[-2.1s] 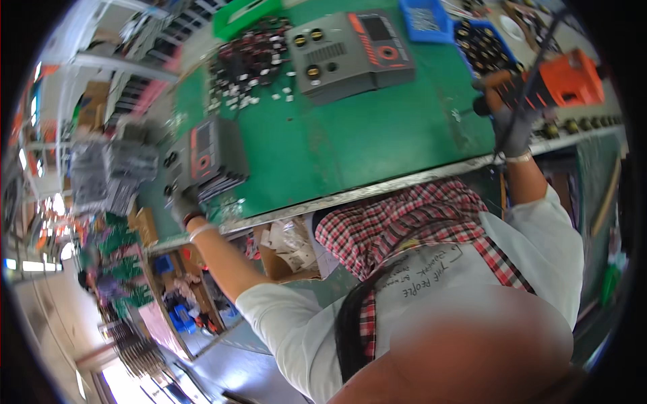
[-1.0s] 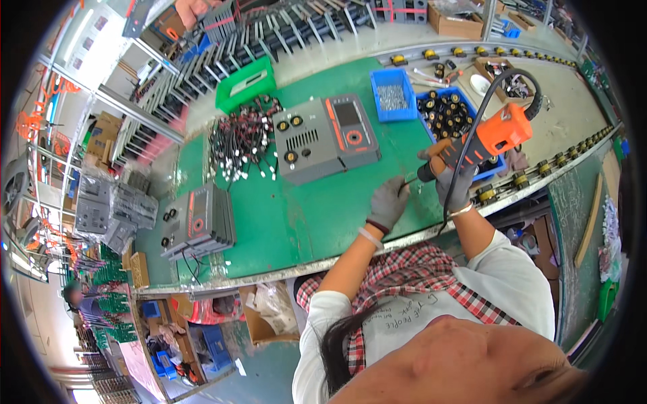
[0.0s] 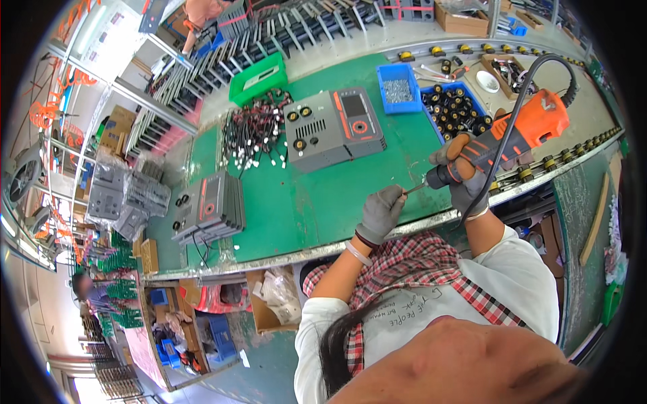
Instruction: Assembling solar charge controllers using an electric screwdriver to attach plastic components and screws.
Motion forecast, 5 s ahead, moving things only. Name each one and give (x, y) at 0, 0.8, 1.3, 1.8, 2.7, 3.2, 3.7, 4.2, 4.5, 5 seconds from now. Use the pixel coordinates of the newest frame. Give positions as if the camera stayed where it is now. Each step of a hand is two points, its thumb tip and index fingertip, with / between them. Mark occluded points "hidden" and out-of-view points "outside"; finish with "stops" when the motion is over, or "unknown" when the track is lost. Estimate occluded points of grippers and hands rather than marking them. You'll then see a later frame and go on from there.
orange electric screwdriver: (495, 143) (503, 150) (499, 154) (486, 143) (490, 136) (480, 149) (473, 154) (482, 159) (472, 165) (453, 174)
gray plastic front panel: (333, 123) (331, 122) (345, 229) stops
metal socket connector with wire: hidden hidden hidden hidden (258, 154) (257, 204) (271, 191) (270, 198) (246, 271) (332, 264)
left hand: (403, 197)/(401, 195) (316, 159)/(299, 138) (319, 268)/(309, 242) (287, 192)/(281, 189) (265, 153)/(262, 156) (247, 205)/(250, 201) (267, 196)/(275, 186) (261, 208)/(272, 187) (246, 275)/(249, 256) (329, 270)/(338, 267)
right hand: (458, 163)/(453, 153) (482, 159)/(470, 160) (510, 167)/(503, 105) (480, 154)/(489, 102) (484, 140)/(488, 110) (470, 157)/(472, 106) (463, 170)/(473, 108) (472, 175)/(480, 112) (475, 181)/(476, 116) (453, 190)/(450, 121)

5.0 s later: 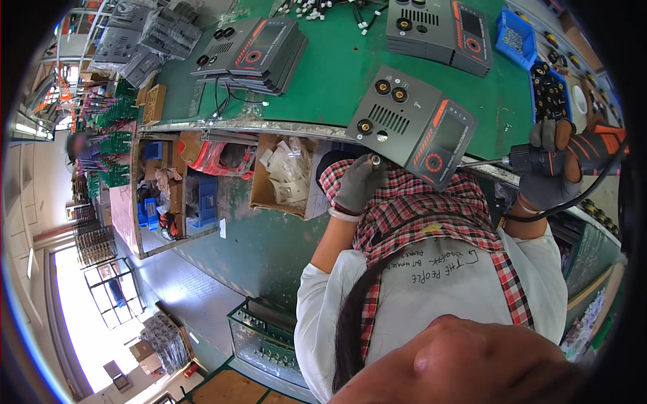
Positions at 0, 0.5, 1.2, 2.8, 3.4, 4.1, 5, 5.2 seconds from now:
orange electric screwdriver: (571, 154) (571, 155) (511, 90) (526, 75) (555, 95) (558, 134) (447, 93) (416, 89)
metal socket connector with wire: (375, 160) (382, 156) (393, 151) (392, 149) hidden hidden (394, 147) hidden
left hand: (370, 164)/(379, 165) (383, 163)/(393, 154) (386, 158)/(398, 138) (386, 158)/(385, 150) (416, 142)/(413, 137) (421, 149)/(432, 152) (390, 165)/(395, 148) (392, 165)/(396, 148)
right hand: (571, 168)/(586, 112) (570, 164)/(587, 112) (476, 110)/(467, 95) (463, 81)/(470, 74) (510, 83)/(513, 74) (546, 148)/(529, 122) (387, 133)/(389, 123) (379, 135)/(382, 107)

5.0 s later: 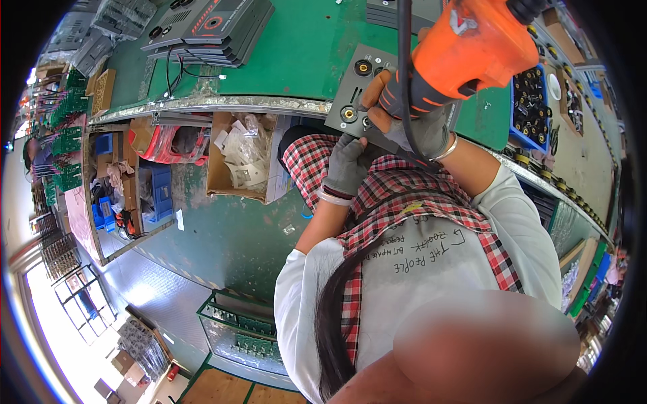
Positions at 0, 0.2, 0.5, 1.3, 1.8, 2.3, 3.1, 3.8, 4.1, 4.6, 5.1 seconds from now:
orange electric screwdriver: (440, 66) (403, 59) (383, 50) (578, 131) (558, 116) (586, 148) (572, 125) (564, 108) (569, 124) (580, 144) (594, 175)
gray plastic front panel: (389, 104) (393, 107) (395, 105) (190, 15) (196, 14) stops
gray plastic front panel: (389, 8) (389, 8) (389, 8) (389, 8) (389, 8) (389, 8) (389, 8) (389, 8) (389, 8) outside outside
metal socket connector with wire: hidden hidden hidden hidden hidden hidden hidden hidden outside (365, 16) (322, 10)
left hand: (362, 142)/(367, 124) (364, 142)/(368, 124) (366, 139)/(370, 126) (168, 43)/(158, 43) (137, 38)/(122, 51) (478, 106)/(476, 94) (449, 109)/(437, 97) outside outside (388, 5)/outside outside
right hand: (368, 105)/(372, 95) (357, 109)/(363, 77) (344, 107)/(356, 41) (549, 103)/(549, 102) (528, 94)/(541, 95) (560, 119)/(559, 113) (552, 122)/(540, 107) (551, 106)/(539, 99) (558, 122)/(545, 111) (566, 141)/(554, 124) (584, 177)/(581, 147)

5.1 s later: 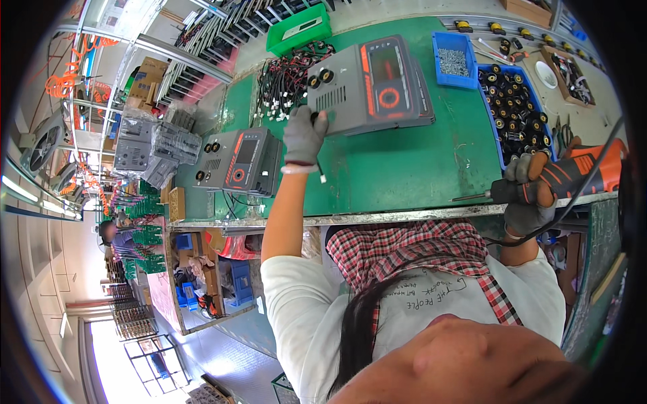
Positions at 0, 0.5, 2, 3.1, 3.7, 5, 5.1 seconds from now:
orange electric screwdriver: (561, 177) (552, 185) (516, 186) (482, 178) (479, 181) (481, 178) (471, 179)
gray plastic front panel: (362, 86) (393, 205) (380, 199) (397, 190) (395, 199) (392, 203) (390, 204)
metal socket connector with wire: (309, 141) (330, 197) (322, 224) (382, 210) (377, 214) hidden hidden
left hand: (326, 114)/(311, 116) (361, 218)/(350, 215) (321, 234)/(319, 211) (375, 218)/(389, 216) (368, 232)/(376, 218) (355, 229)/(371, 237) (345, 230)/(364, 234)
right hand: (545, 190)/(539, 155) (545, 203)/(555, 134) (512, 202)/(518, 129) (485, 192)/(482, 169) (481, 195)/(477, 161) (478, 193)/(486, 123) (471, 195)/(474, 136)

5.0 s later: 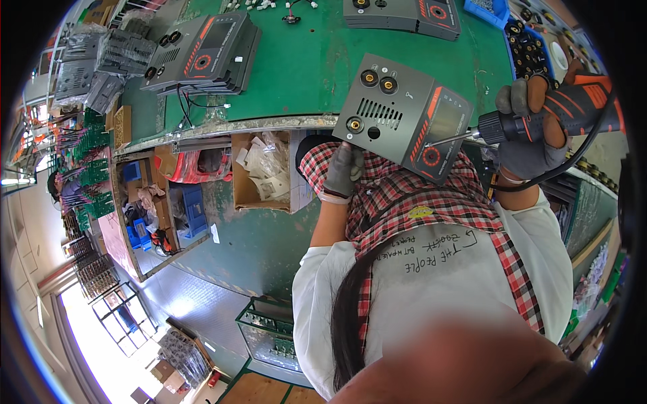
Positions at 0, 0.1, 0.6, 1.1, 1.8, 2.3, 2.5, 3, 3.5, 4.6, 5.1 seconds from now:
orange electric screwdriver: (554, 113) (549, 110) (546, 111) (540, 102) (415, 47) (414, 48) (413, 48) (415, 47) (449, 45) (381, 63) (542, 58)
metal socket connector with wire: hidden hidden hidden (372, 157) (374, 135) (374, 135) (374, 136) (374, 136) (380, 135) (386, 134) (377, 128)
left hand: (341, 144)/(359, 156) (326, 146)/(347, 153) (334, 159)/(327, 161) (372, 143)/(376, 144) (385, 145)/(382, 131) (365, 139)/(371, 127) (364, 142)/(370, 126) (366, 143)/(373, 123) (375, 141)/(377, 125) (377, 142)/(378, 125) (372, 133)/(375, 131)
right hand: (555, 128)/(563, 64) (549, 127)/(558, 68) (549, 124)/(559, 56) (551, 120)/(552, 53) (412, 55)/(406, 57) (415, 54)/(400, 59) (414, 56)/(400, 59) (414, 56)/(401, 59) (422, 64)/(415, 50) (353, 116)/(353, 41) (483, 55)/(482, 48)

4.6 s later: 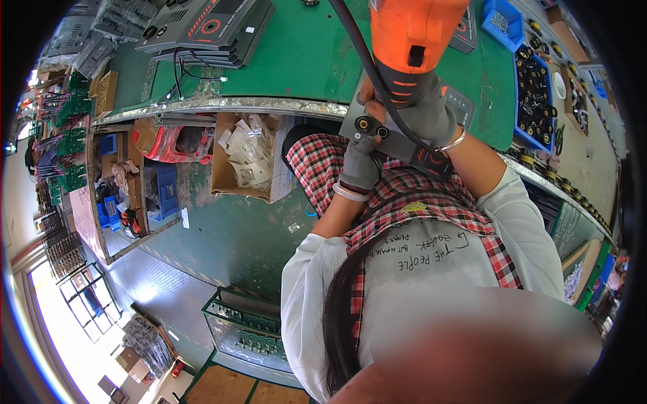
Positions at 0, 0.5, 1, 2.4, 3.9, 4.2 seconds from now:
orange electric screwdriver: (406, 59) (556, 89) (556, 91) (537, 119) (411, 62) (568, 114)
gray plastic front panel: (406, 121) (412, 112) (418, 110) (400, 108) (407, 118) (356, 88)
metal socket connector with wire: (383, 132) (376, 125) (376, 125) (377, 125) hidden (322, 98)
left hand: (374, 139)/(377, 122) (371, 129)/(374, 127) (352, 121)/(346, 126) (410, 147)/(402, 142) (381, 142)/(384, 126) (317, 106)/(315, 87)
right hand: (365, 107)/(381, 32) (503, 73)/(502, 67) (524, 76)/(535, 76) (496, 131)/(488, 116) (361, 110)/(368, 53) (547, 121)/(535, 84)

